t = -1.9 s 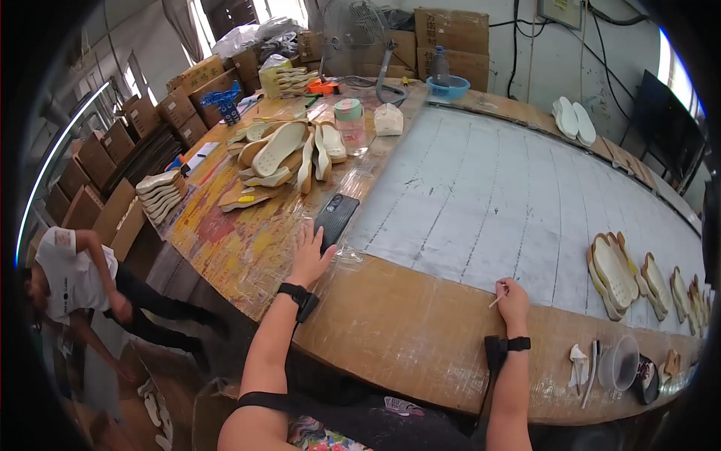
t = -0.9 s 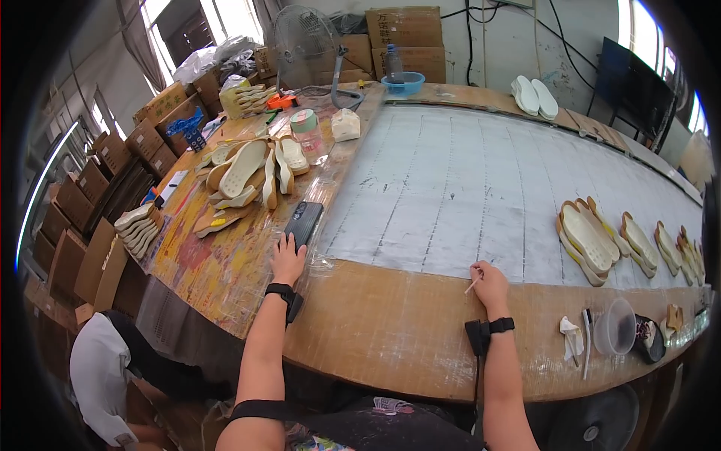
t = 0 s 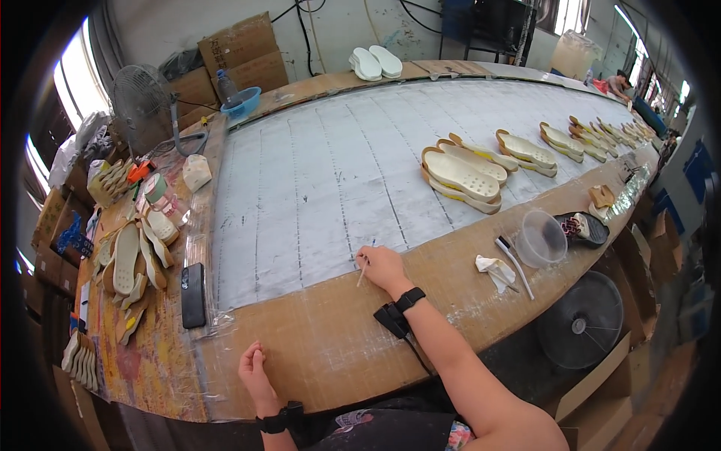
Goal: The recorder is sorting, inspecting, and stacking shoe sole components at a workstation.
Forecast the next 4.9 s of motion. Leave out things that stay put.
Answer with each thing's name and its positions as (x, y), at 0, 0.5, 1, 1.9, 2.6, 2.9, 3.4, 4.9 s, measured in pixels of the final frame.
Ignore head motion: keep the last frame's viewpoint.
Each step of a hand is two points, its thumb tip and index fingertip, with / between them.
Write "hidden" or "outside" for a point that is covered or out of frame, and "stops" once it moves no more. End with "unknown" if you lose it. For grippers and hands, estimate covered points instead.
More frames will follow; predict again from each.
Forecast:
pair of cream and tan shoe soles: (460, 180) (460, 180) (460, 180) (440, 183) (424, 185) (383, 188) (272, 315) (238, 337)
thin pen refill with blue tip: (364, 268) (364, 268) (367, 269) hidden hidden hidden hidden (348, 366)
left hand: (256, 351)/(257, 345) (264, 354)/(266, 350) (261, 353)/(263, 349) (261, 354)/(263, 350) (264, 347)/(266, 344) (269, 345)/(270, 341) (264, 331)/(233, 301) (247, 343)/(259, 323)
right hand: (360, 258)/(361, 258) (361, 257)/(363, 258) (362, 257)/(364, 258) (477, 190)/(488, 187) (444, 196)/(447, 189) (397, 206)/(393, 206) (361, 347)/(329, 321) (316, 385)/(306, 326)

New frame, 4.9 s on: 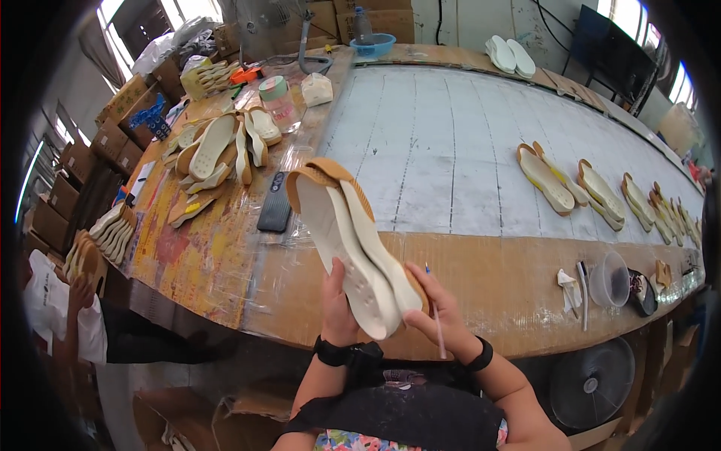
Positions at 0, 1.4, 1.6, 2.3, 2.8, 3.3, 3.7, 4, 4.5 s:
pair of cream and tan shoe soles: (351, 248) (353, 286) (351, 287) (361, 269) (361, 269) (361, 269) (361, 269) (361, 269) (356, 291)
pair of cream and tan shoe soles: (552, 178) (545, 171) (533, 171) (458, 195) (405, 249) (379, 237) (356, 265) (349, 273) (320, 287)
thin pen refill with blue tip: (436, 316) hidden (572, 208) hidden hidden (467, 314) (450, 339) (440, 345) hidden
left hand: (336, 260)/(353, 246) (339, 295)/(323, 269) (340, 295)/(322, 270) (384, 263)/(368, 230) (406, 281)/(369, 240) (382, 272)/(331, 250) (341, 277)/(351, 257) (332, 288)/(349, 277) (307, 290)/(322, 281)
right hand: (397, 324)/(410, 263) (576, 187)/(577, 186) (558, 198)/(564, 196) (492, 254)/(471, 240) (455, 311)/(433, 289) (434, 309)/(451, 255) (409, 359)/(411, 297) (407, 343)/(400, 305) (354, 317)/(365, 278)

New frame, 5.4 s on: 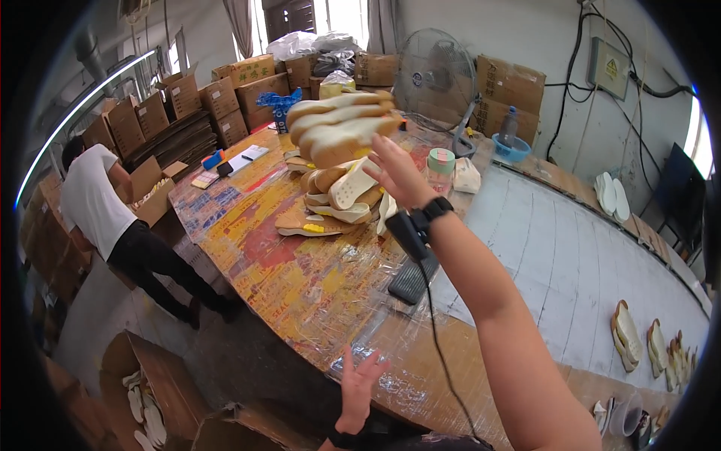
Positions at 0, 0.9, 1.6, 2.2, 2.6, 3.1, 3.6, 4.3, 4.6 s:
pair of cream and tan shoe soles: (625, 335) (619, 330) (605, 336) (565, 307) (526, 349) (511, 352) (487, 337) (445, 321) (441, 325)
left hand: (374, 368)/(353, 348) (394, 379)/(390, 383) (395, 378)/(390, 378) (458, 367)/(458, 363) (506, 347)/(503, 322) (502, 350)/(490, 324) (487, 348)/(473, 325) (473, 347)/(435, 327) (471, 349)/(437, 329)
right hand: (372, 152)/(364, 146) (620, 349)/(620, 350) (624, 351)/(622, 353) (570, 337)/(563, 331) (534, 389)/(517, 376) (525, 395)/(510, 379) (504, 396)/(539, 355) (497, 385)/(479, 385) (485, 389)/(470, 395)

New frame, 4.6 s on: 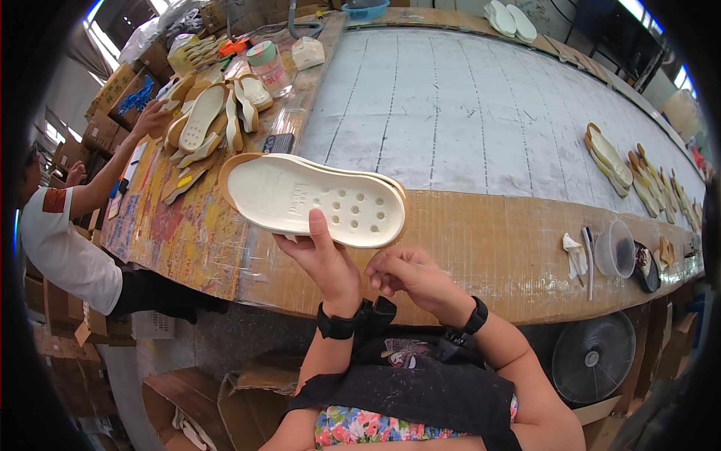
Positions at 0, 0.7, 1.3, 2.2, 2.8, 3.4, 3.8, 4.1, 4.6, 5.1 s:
pair of cream and tan shoe soles: (314, 201) (332, 207) (320, 222) (343, 230) (269, 155) (180, 102) stops
thin pen refill with blue tip: hidden (392, 309) (469, 236) (409, 290) hidden hidden hidden (484, 198) (474, 191) (476, 192)
left hand: (314, 215)/(281, 208) (306, 216)/(299, 205) (306, 245)/(322, 218) (320, 254)/(335, 228) (316, 271)/(313, 268) (322, 274)/(321, 272) (314, 271)/(312, 271) (307, 269)/(305, 268) (300, 268)/(294, 266) (304, 269)/(298, 268)
right hand: (378, 258)/(366, 272) (369, 299)/(368, 286) (461, 221)/(464, 213) (378, 302)/(377, 240) (233, 157)/(227, 161) (355, 174)/(352, 179) (502, 174)/(502, 170) (484, 182)/(484, 179) (476, 179)/(477, 179) (473, 183)/(475, 186)

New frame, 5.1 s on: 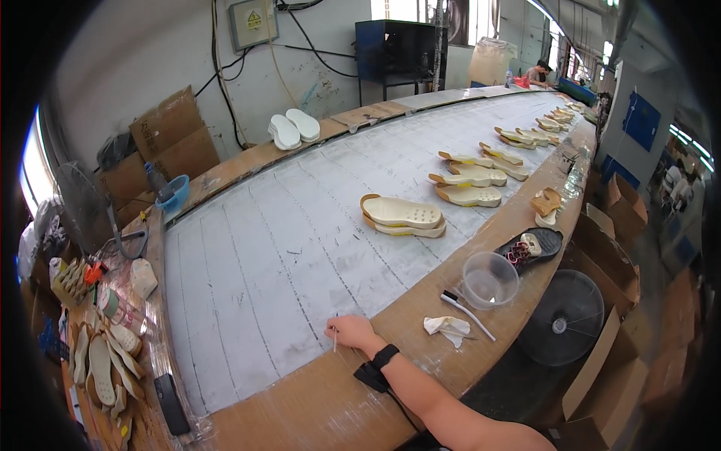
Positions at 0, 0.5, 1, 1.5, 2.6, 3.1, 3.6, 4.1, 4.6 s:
pair of cream and tan shoe soles: (403, 215) (403, 215) (403, 215) (403, 215) (403, 215) (403, 215) (403, 215) (369, 236) (365, 241)
thin pen refill with blue tip: (336, 335) (340, 334) (352, 324) (353, 324) (353, 324) (345, 324) (339, 325) hidden hidden
right hand: (328, 331)/(332, 331) (329, 329)/(334, 327) (340, 318)/(345, 316) (342, 316)/(347, 314) (342, 317)/(347, 315) (338, 317)/(344, 317) (335, 318)/(343, 318) (416, 229)/(426, 227) (412, 231)/(418, 229)

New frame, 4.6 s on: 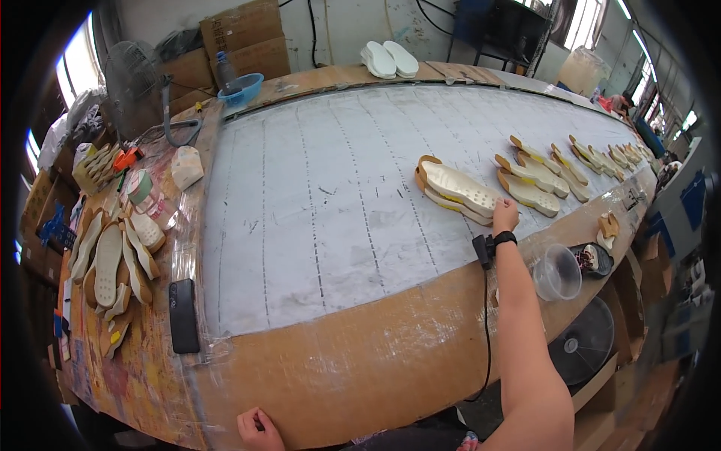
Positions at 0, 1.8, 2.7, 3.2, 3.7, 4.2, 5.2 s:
pair of cream and tan shoe soles: (458, 191) hidden outside (294, 409) (302, 393) (305, 394) (305, 402)
thin pen refill with blue tip: hidden (428, 382) (370, 438) (361, 373) (377, 330) (381, 334) (385, 331)
left hand: (261, 413)/(258, 411) (264, 384)/(246, 363) (242, 395)/(261, 366) (276, 384)/(244, 363) (278, 383)/(249, 360) (279, 382)/(250, 361) (285, 381)/(253, 358)
right hand: (497, 199)/(501, 200) (388, 396)/(362, 368) outside/(319, 403) (340, 372)/(332, 348) (361, 320)/(356, 311) (365, 324)/(360, 315) (368, 323)/(363, 314)

